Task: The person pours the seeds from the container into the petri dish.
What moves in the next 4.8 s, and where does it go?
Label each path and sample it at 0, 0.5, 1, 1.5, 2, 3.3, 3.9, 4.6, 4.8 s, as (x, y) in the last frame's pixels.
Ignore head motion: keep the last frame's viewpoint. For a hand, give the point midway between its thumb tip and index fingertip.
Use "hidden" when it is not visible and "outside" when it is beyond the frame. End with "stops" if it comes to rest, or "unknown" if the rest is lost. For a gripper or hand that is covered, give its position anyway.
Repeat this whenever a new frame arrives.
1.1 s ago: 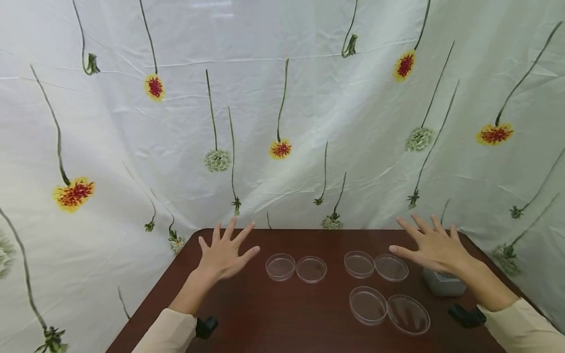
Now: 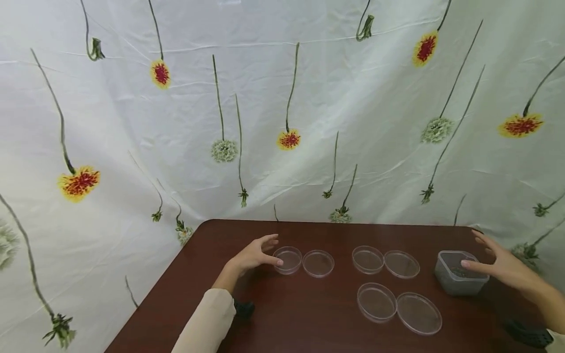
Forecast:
clear square plastic seed container: (461, 273) (461, 273) (460, 272) (453, 265) (436, 248) (382, 225) (354, 224) (328, 228) (319, 228)
right hand: (454, 242) (456, 257) (450, 263) (442, 256) (427, 239) (373, 218) (346, 217) (321, 223) (313, 223)

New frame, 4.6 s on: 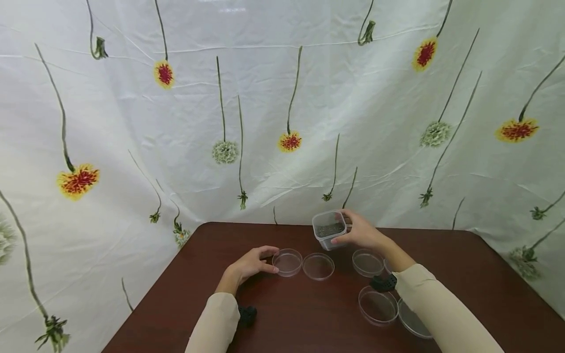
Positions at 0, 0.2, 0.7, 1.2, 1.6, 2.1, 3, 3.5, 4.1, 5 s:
clear square plastic seed container: (330, 229) (321, 229) (307, 229) (299, 233) (299, 233) (296, 237) (294, 237) stops
right hand: (322, 225) (313, 225) (297, 229) (291, 231) (291, 232) (289, 234) stops

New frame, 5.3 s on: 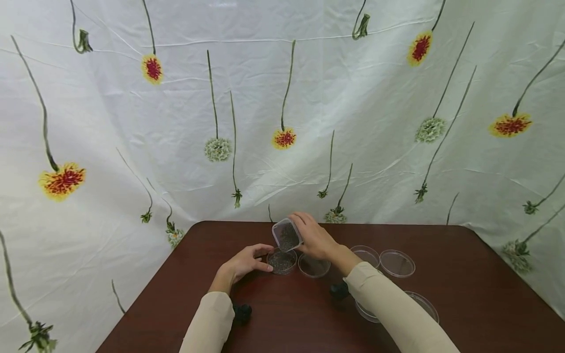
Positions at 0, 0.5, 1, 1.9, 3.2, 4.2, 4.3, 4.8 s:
clear square plastic seed container: (288, 234) (290, 229) (293, 226) (292, 228) (290, 229) (306, 224) (308, 223) (325, 221)
right hand: (279, 231) (282, 228) (284, 225) (283, 224) (280, 225) (298, 219) (301, 219) (318, 216)

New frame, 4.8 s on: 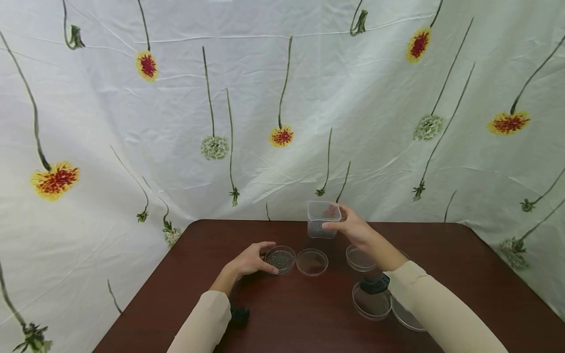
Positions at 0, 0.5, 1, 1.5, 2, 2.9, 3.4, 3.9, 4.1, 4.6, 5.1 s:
clear square plastic seed container: (323, 220) (355, 214) (399, 212) (431, 223) (449, 254) stops
right hand: (316, 214) (347, 209) (390, 205) (420, 218) (440, 247) (442, 248) (442, 233) (422, 218) (409, 215) (371, 214) (331, 225)

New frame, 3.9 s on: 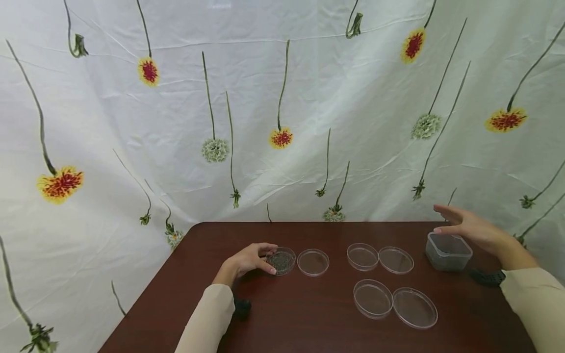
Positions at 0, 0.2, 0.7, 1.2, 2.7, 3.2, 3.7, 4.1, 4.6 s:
clear round petri dish lid: (313, 262) (313, 262) (313, 262) (313, 262) (309, 257) (297, 252) (287, 250) (279, 254) (278, 258)
right hand: (421, 216) (408, 214) (370, 213) (331, 225) (298, 255) (282, 246) (273, 247) (269, 251) (269, 254)

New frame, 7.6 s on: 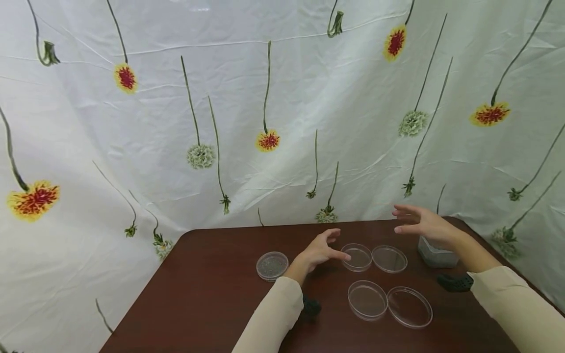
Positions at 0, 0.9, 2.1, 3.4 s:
clear square plastic seed container: (438, 250) (438, 250) (439, 245) (387, 226)
left hand: (334, 242) (341, 254) stops
right hand: (381, 216) (430, 228) (425, 239) (376, 220)

